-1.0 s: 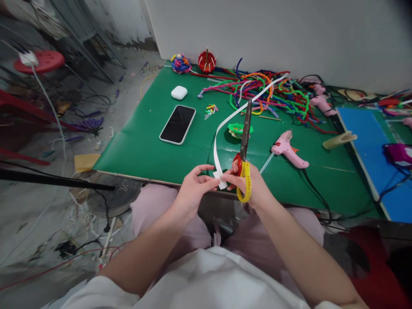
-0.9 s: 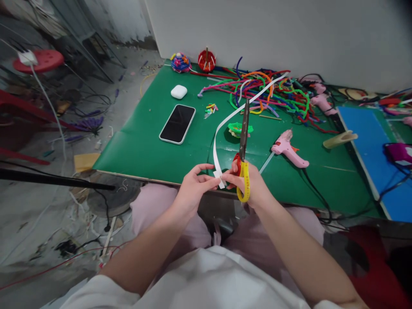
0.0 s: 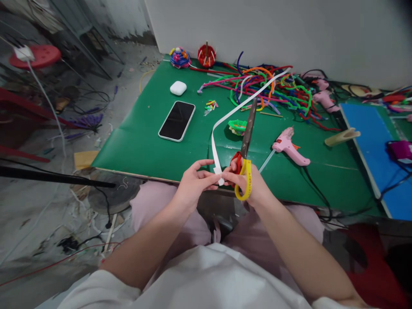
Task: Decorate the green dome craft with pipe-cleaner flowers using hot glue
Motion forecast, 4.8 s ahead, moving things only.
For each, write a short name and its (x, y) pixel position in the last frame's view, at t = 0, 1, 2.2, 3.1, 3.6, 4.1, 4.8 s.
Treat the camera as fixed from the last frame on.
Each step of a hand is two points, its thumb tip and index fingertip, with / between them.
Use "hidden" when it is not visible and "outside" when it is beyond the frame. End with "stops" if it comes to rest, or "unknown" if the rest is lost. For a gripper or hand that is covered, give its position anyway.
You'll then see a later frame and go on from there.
left hand: (222, 175)/(214, 164) (222, 176)/(214, 164) (223, 178)/(217, 166) (224, 179)/(217, 175) stops
right hand: (221, 173)/(234, 169) (222, 178)/(235, 173) (221, 182)/(233, 175) (224, 175)/(235, 172) stops

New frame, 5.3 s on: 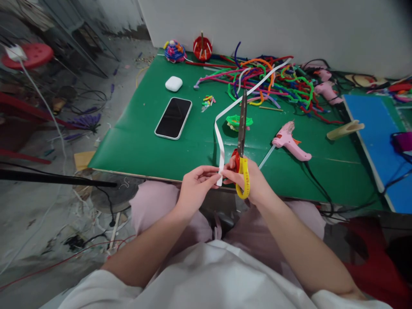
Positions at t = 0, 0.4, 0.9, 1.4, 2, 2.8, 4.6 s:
red and yellow handled scissors: (241, 149) (241, 148) (246, 147) (244, 148) (246, 148) (241, 148) (247, 198)
short white strip pieces: (220, 178) (220, 177) (221, 174) (220, 172) (219, 172) (218, 179) (208, 191)
left hand: (222, 175)/(219, 171) (222, 175)/(217, 170) (222, 184)/(217, 177) (221, 176)/(217, 171) (220, 178)/(218, 169) (220, 176)/(220, 178) (213, 187)/(207, 192)
right hand: (222, 173)/(231, 168) (222, 171)/(231, 167) (224, 167)/(234, 164) (222, 168)/(233, 166) (223, 167)/(233, 165) (220, 169)/(231, 166) (260, 223)/(262, 221)

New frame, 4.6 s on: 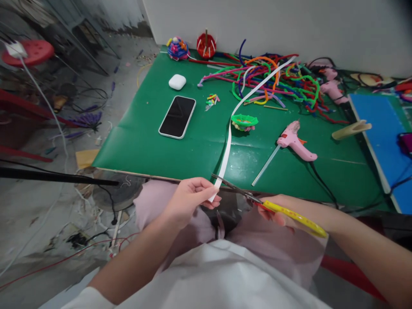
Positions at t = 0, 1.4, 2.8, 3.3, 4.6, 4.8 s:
red and yellow handled scissors: (252, 198) (253, 195) (314, 147) (300, 149) (291, 108) (286, 111)
long white strip: (239, 104) (239, 105) (241, 71) stops
short white strip pieces: (214, 191) (216, 190) (234, 169) (233, 157) (225, 97) (229, 106)
left hand: (220, 188)/(214, 193) (222, 186)/(216, 192) (232, 171)/(228, 178) (227, 155)/(226, 156) (228, 98)/(225, 103) (233, 106)/(227, 109)
right hand: (267, 224)/(268, 222) (264, 214)/(268, 216) (302, 157)/(313, 161) (309, 152)/(310, 156) (276, 113)/(276, 121) (271, 119)/(271, 122)

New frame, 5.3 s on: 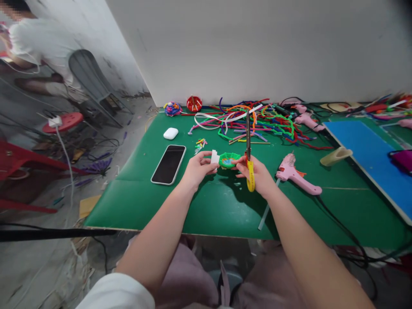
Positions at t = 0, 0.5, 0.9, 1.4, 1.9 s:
red and yellow handled scissors: (248, 155) (258, 153) (266, 153) (266, 155) (260, 161)
green dome craft: (230, 160) (237, 160) (248, 155) stops
left hand: (220, 164)/(215, 155) (215, 163)/(215, 157) (215, 164)/(213, 168) stops
right hand: (236, 165)/(238, 163) (245, 162)/(248, 162) (252, 160)/(255, 159) (252, 161)/(256, 157) (245, 168)/(248, 164)

